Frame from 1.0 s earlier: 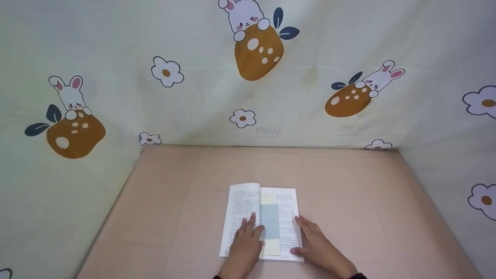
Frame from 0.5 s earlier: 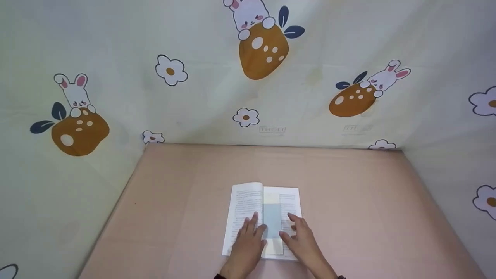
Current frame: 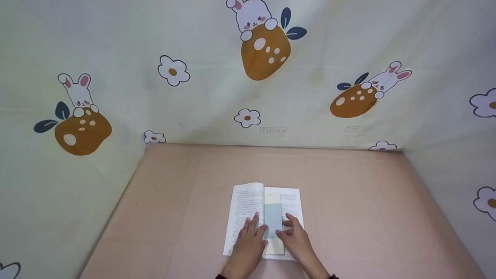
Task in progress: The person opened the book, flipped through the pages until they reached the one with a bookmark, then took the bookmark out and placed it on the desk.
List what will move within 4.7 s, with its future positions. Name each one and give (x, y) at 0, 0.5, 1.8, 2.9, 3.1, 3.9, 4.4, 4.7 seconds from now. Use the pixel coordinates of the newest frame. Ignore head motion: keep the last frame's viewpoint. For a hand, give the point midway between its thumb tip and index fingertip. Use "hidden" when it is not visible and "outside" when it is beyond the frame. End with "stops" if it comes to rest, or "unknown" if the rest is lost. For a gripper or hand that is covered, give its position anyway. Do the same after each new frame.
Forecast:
blue and cream bookmark: (274, 223) (274, 222) (294, 226) (325, 226) (329, 225) stops
right hand: (278, 224) (275, 230) (299, 233) (331, 236) stops

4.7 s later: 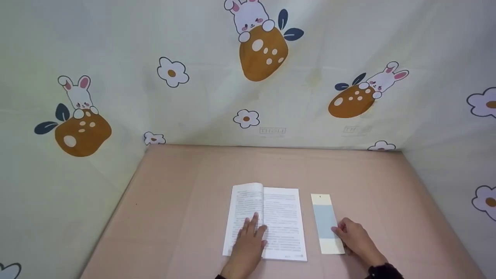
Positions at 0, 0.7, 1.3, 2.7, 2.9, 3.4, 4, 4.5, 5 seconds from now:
paperback book: (263, 222) (263, 222) (263, 222) (263, 222) (263, 222) (265, 221) (267, 220) (273, 220) (279, 222)
left hand: (263, 237) (263, 238) (263, 238) (263, 236) (262, 233) (249, 219) (244, 218) (258, 230) (274, 232)
right hand: (334, 233) (334, 233) (333, 233) (290, 236) stops

